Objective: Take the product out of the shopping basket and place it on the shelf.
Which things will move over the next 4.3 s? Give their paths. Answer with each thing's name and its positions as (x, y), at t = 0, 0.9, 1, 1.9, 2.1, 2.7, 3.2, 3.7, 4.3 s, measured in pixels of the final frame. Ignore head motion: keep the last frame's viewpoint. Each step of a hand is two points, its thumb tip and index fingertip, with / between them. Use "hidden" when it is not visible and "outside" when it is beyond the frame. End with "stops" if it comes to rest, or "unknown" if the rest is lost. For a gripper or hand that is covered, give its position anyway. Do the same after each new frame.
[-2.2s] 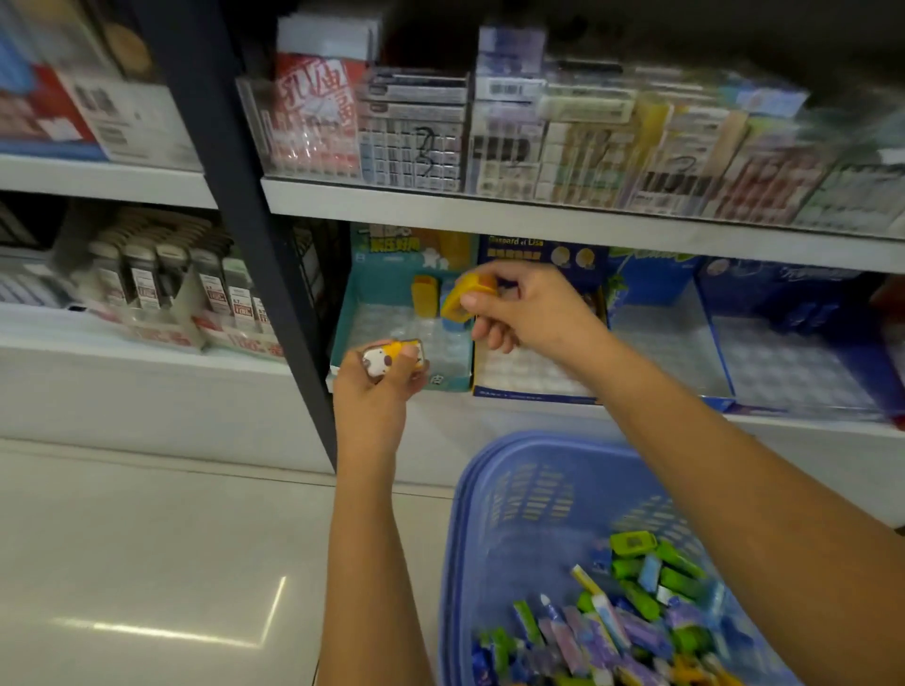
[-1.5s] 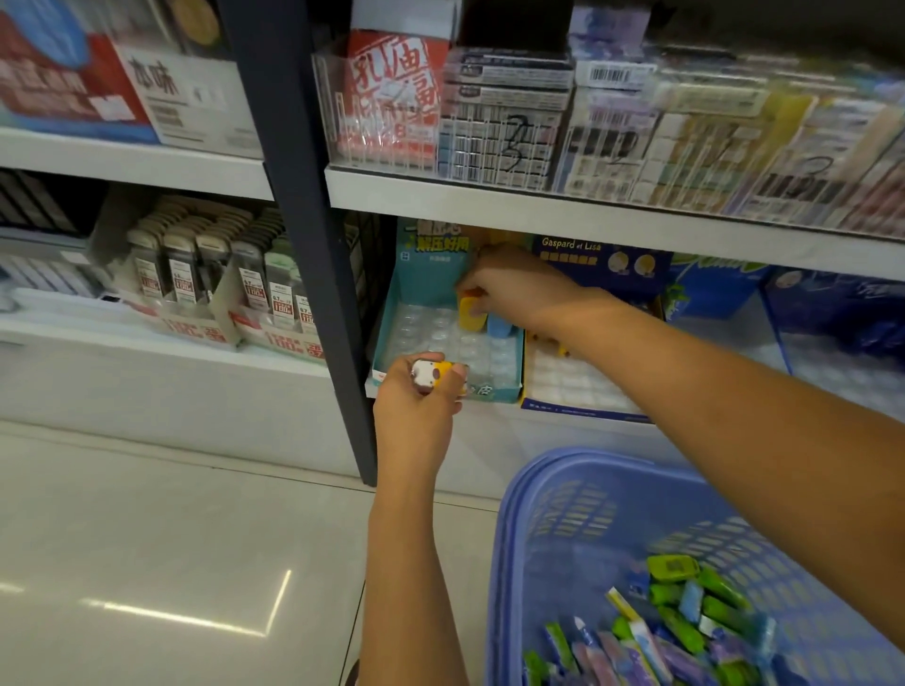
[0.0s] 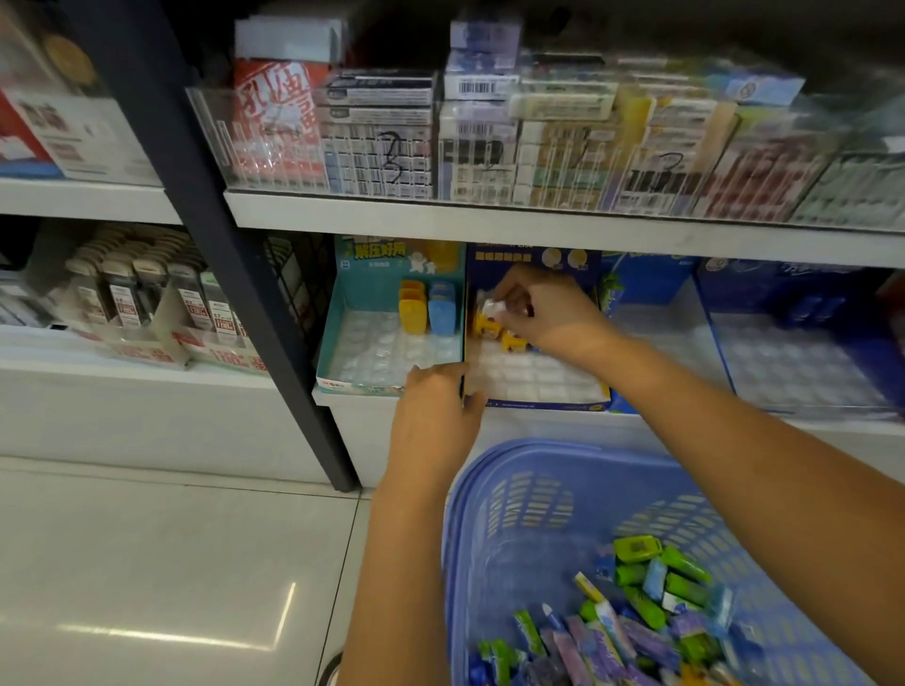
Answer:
green bottle-shaped eraser: hidden hidden hidden (622, 549) (616, 559) (787, 504) (858, 414) (757, 307) (713, 299)
green bottle-shaped eraser: hidden hidden hidden (583, 568) (581, 542) (704, 501) (776, 417) (742, 393) (739, 401)
left hand: (478, 383)/(469, 364) (586, 484)/(577, 499) (607, 563)/(603, 575) (582, 528)/(598, 564) (607, 537)/(596, 569) (753, 499)/(759, 524) (825, 404)/(838, 424) (765, 389)/(760, 407) (752, 384)/(761, 399)
right hand: (499, 314)/(497, 299) (612, 498)/(615, 485) (642, 564)/(645, 556) (631, 576)/(624, 566) (617, 560)/(610, 550) (772, 492)/(756, 481) (869, 406)/(858, 386) (770, 300)/(746, 286) (716, 293)/(693, 275)

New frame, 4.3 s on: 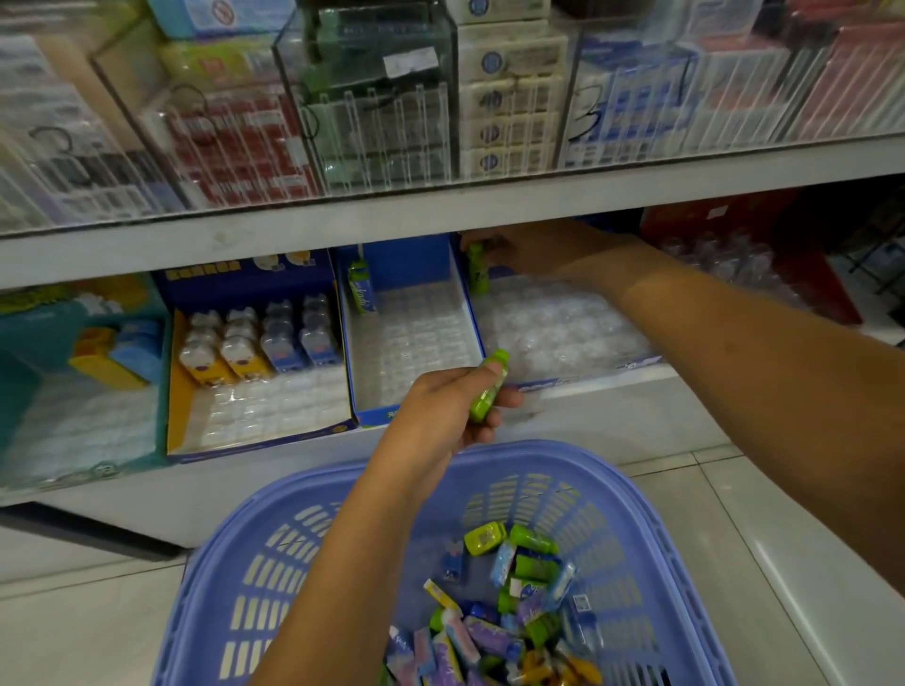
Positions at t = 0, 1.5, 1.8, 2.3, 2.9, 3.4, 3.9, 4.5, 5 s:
green bottle-shaped eraser: (489, 386) (503, 264) stops
green bottle-shaped eraser: hidden hidden hidden hidden hidden (524, 569) (473, 523) (500, 475) (533, 256)
green bottle-shaped eraser: hidden hidden hidden hidden hidden hidden (465, 531) (457, 454) (468, 385)
left hand: (495, 365)/(513, 378) (557, 428)/(551, 360) (561, 424)/(555, 361) (559, 426)/(560, 373) outside/(444, 625) (438, 619)/(436, 651) (460, 511)/(481, 511) (492, 466)/(495, 431) (492, 376)/(492, 363)
right hand: (480, 259)/(460, 243) (510, 263)/(500, 243) (508, 266)/(494, 246) (514, 294)/(516, 234) (537, 575)/(524, 521) (533, 573)/(535, 572) (481, 539)/(463, 498) (499, 486)/(493, 443) (537, 265)/(534, 249)

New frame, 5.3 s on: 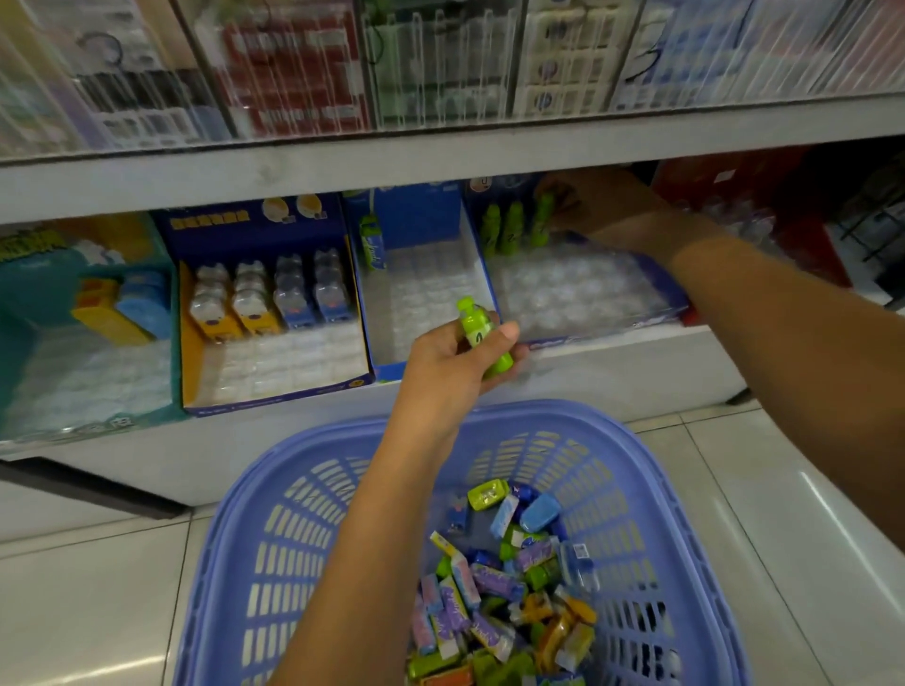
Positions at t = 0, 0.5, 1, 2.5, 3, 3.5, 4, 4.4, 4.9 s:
green bottle-shaped eraser: (485, 337) (492, 333) (536, 316) (497, 243) stops
dark dog eraser in blue sleeve: (578, 566) (578, 566) (578, 566) (578, 566) (531, 542) (465, 509) (421, 454) (333, 348) (288, 320)
light blue plastic eraser case: hidden hidden hidden hidden hidden (460, 543) (382, 506) (268, 412) (166, 436)
left hand: (511, 325)/(515, 325) (490, 307)/(529, 326) (527, 325)/(561, 341) (479, 618)/(480, 592) (485, 606)/(482, 604) (492, 501)/(508, 503) (422, 470)/(438, 456) (294, 388)/(298, 366) (106, 392)/(175, 389)
right hand: (547, 224)/(539, 201) (544, 225)/(545, 210) (532, 300)/(518, 275) (556, 570)/(548, 540) (551, 601)/(538, 524) (461, 561)/(456, 484) (448, 443)/(440, 427) (348, 326)/(357, 307) (287, 321)/(289, 297)

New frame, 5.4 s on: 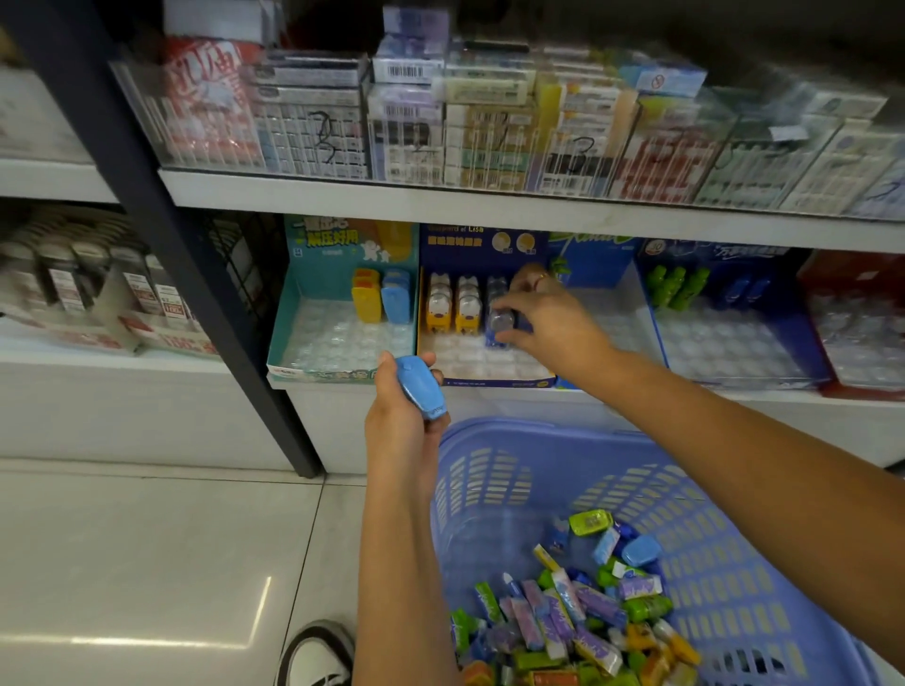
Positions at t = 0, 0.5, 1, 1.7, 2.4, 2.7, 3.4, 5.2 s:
light blue plastic eraser case: (420, 386) (413, 332) (394, 313) stops
pink and blue gum-pack eraser: hidden hidden hidden hidden (586, 585) (613, 545) (750, 416) (592, 282)
pink and blue gum-pack eraser: hidden hidden hidden hidden hidden hidden (661, 425) (592, 364)
pink and blue gum-pack eraser: hidden hidden hidden hidden hidden hidden (650, 467) (587, 417)
left hand: (391, 352)/(441, 358) (401, 317)/(406, 337) (417, 378)/(397, 345) (500, 446)/(500, 452) (541, 598)/(512, 603) (543, 609)/(506, 593) (651, 429)/(670, 446) (584, 355)/(588, 366)
right hand: (498, 331)/(495, 302) (411, 326)/(410, 299) (400, 311)/(402, 299) (534, 489)/(530, 472) (575, 585)/(595, 600) (604, 538)/(604, 542) (741, 404)/(724, 397) (590, 276)/(589, 270)

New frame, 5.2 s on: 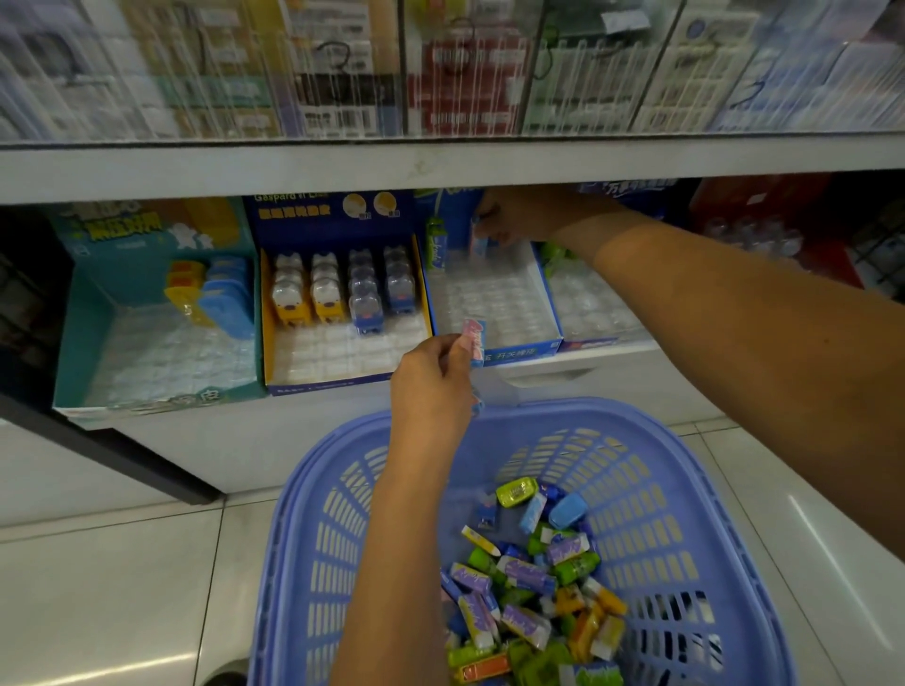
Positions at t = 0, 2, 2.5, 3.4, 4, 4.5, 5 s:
pink and blue gum-pack eraser: (474, 341) (482, 233) (481, 246) stops
pink and blue gum-pack eraser: (475, 402) (426, 351) (441, 329) (504, 233) (485, 255) stops
left hand: (461, 333)/(472, 343) (406, 315)/(419, 293) (422, 306)/(435, 292) (512, 313)/(467, 282) (515, 374)/(481, 314) (513, 381)/(481, 316) (510, 430)/(512, 425)
right hand: (475, 234)/(476, 226) (482, 237)/(475, 225) (483, 235)/(474, 225) (519, 226)/(521, 216) (486, 242)/(478, 235) (492, 238)/(481, 227) (518, 377)/(534, 370)

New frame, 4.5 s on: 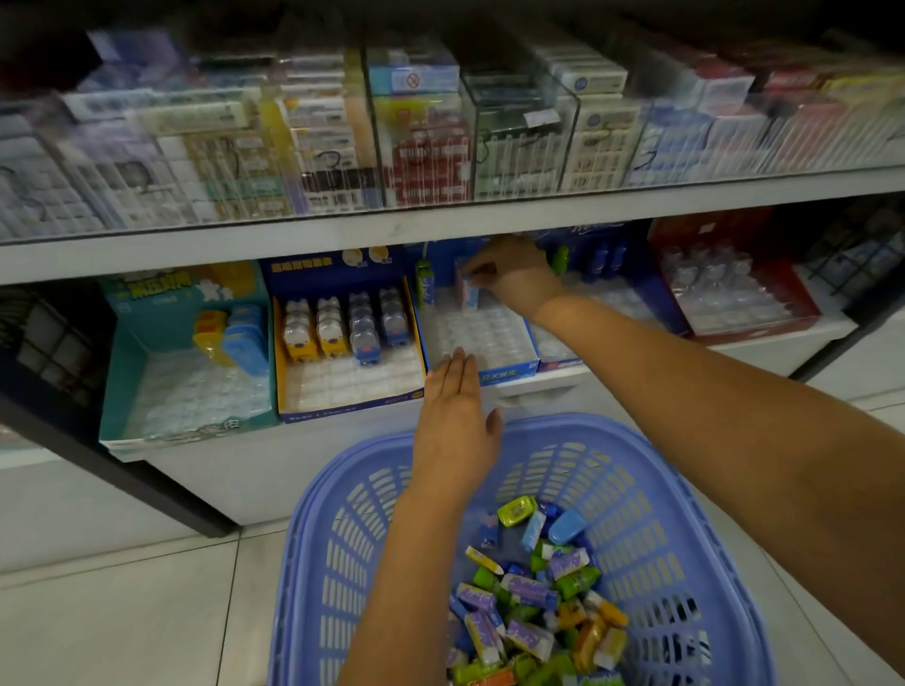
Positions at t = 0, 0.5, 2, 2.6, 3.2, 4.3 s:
purple gum-pack eraser: hidden (569, 565) (509, 251) (484, 264) stops
purple gum-pack eraser: hidden hidden (505, 362) (502, 374) (490, 356) (489, 278)
left hand: (496, 399)/(466, 343) (498, 445)/(501, 441) (515, 364)/(502, 358) (503, 371)/(489, 373) (502, 354)/(488, 336) (511, 390)/(489, 338)
right hand: (473, 275)/(463, 266) (501, 395)/(514, 388) (523, 242)/(526, 235) (480, 254)/(483, 251) (480, 336)/(478, 333) (481, 271)/(474, 264)

